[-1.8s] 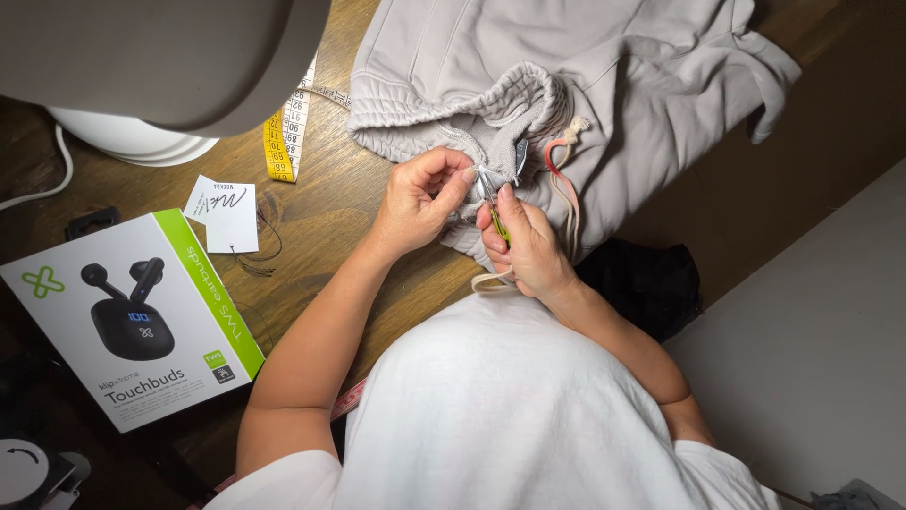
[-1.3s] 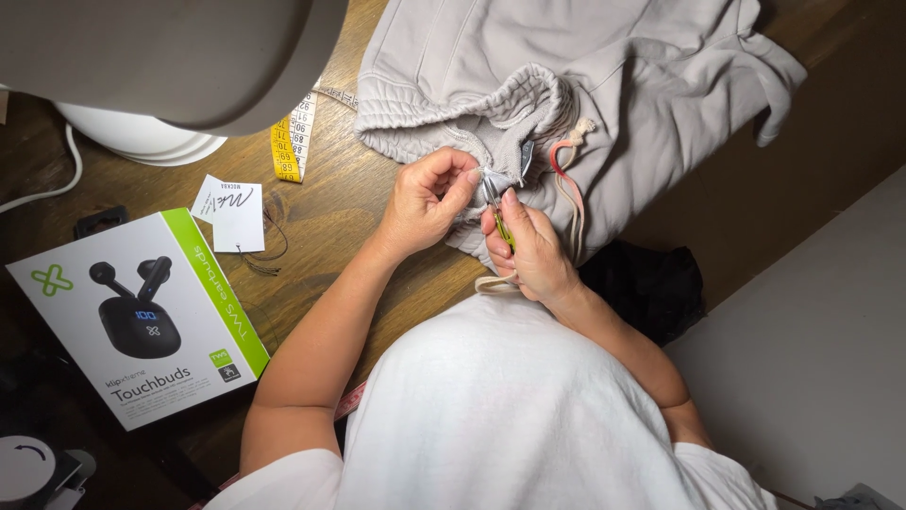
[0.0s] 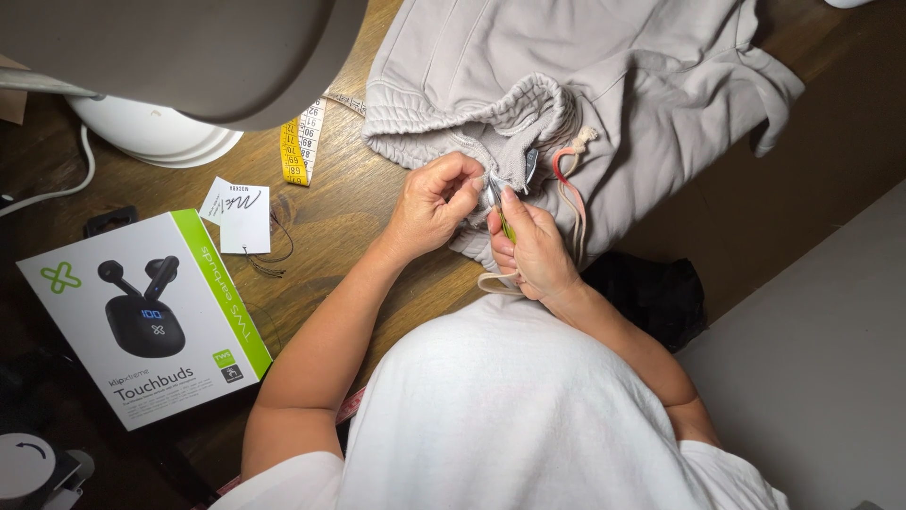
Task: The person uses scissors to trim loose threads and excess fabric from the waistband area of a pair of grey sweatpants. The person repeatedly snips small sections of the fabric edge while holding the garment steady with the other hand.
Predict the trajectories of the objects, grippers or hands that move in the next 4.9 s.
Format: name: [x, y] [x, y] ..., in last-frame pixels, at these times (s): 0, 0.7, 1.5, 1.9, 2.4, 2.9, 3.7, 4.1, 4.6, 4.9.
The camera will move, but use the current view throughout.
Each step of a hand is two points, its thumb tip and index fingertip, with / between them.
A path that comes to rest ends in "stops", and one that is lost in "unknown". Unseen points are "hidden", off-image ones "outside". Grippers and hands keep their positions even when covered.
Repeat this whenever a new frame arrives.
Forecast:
green-handled thread snips: [503, 214] [505, 213] [505, 213] [505, 214] [505, 211] [503, 213] [512, 199] [527, 174] [500, 215] [499, 214]
right hand: [506, 187]/[490, 229] [510, 181]/[490, 222] [508, 181]/[490, 222] [509, 186]/[490, 228] [508, 184]/[491, 226] [507, 185]/[493, 225] [485, 179]/[491, 150] [503, 168]/[512, 163] [504, 187]/[483, 215] [504, 184]/[483, 218]

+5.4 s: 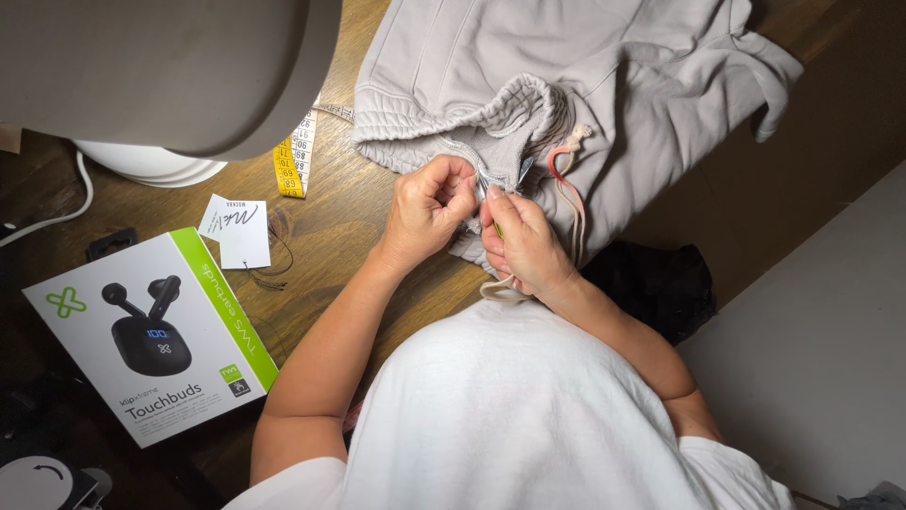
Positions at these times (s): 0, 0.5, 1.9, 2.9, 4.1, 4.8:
green-handled thread snips: [493, 214] [496, 215] [500, 213] [507, 196] [499, 215] [496, 214]
right hand: [493, 186]/[481, 221] [495, 185]/[483, 221] [502, 186]/[483, 221] [490, 182]/[487, 177] [503, 185]/[484, 219] [497, 185]/[484, 222]

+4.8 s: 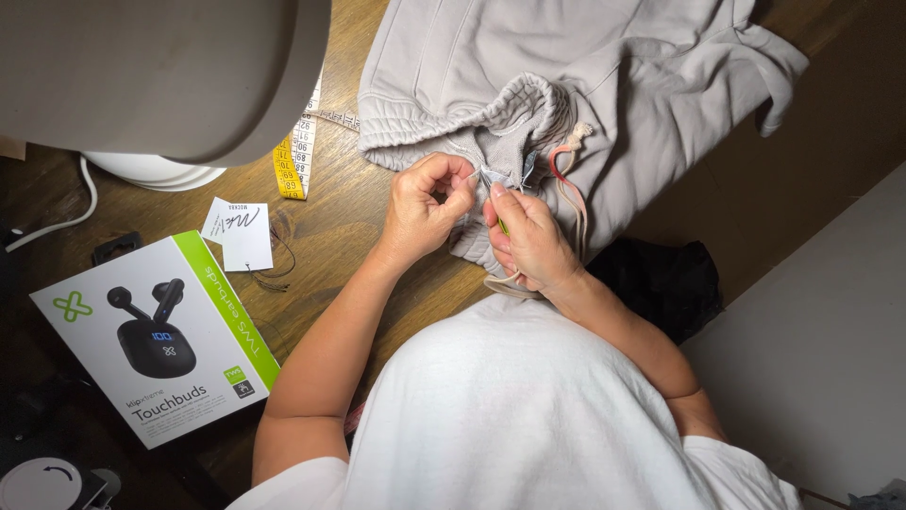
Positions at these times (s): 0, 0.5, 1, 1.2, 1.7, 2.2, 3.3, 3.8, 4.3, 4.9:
green-handled thread snips: [498, 214] [500, 211] [501, 210] [502, 211] [509, 206] [511, 169] hidden [500, 209] stops
right hand: [498, 184]/[486, 222] [499, 182]/[484, 218] [497, 181]/[487, 218] [499, 183]/[486, 220] [506, 175]/[494, 213] [493, 174]/[504, 156] [535, 177]/[508, 181] [500, 185]/[481, 219] [491, 187]/[483, 223] [492, 187]/[488, 223]

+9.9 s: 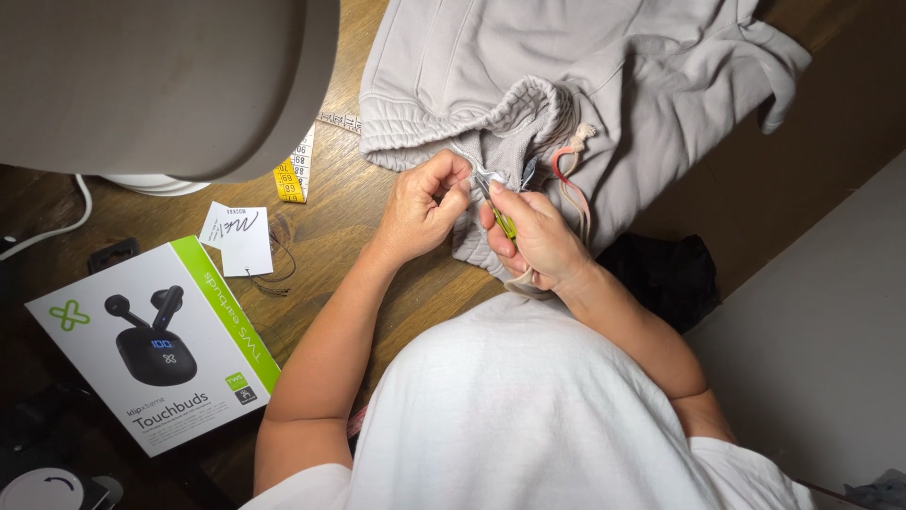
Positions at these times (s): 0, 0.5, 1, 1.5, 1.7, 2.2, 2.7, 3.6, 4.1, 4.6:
green-handled thread snips: [498, 214] [497, 210] [524, 225] [536, 186] [530, 180] [537, 157] [542, 178] [504, 178] [559, 159] [516, 167]
grey sweatpants: [573, 101] [572, 99] [574, 101] [578, 106] [579, 108] [582, 109] [587, 110] [584, 112] [586, 109] [596, 106]
left hand: [467, 183]/[466, 187] [467, 183]/[466, 189] [459, 179]/[461, 184] [445, 167]/[451, 167] [441, 162]/[449, 155] [457, 192]/[479, 197] [482, 196]/[453, 216] [457, 195]/[456, 190] [475, 247]/[449, 229] [431, 167]/[428, 173]
right hand: [493, 182]/[483, 220] [493, 178]/[484, 216] [524, 184]/[501, 222] [502, 196]/[514, 162] [498, 190]/[507, 164] [514, 145]/[516, 154] [516, 171]/[533, 160] [483, 172]/[491, 172] [513, 151]/[531, 149] [484, 178]/[486, 146]

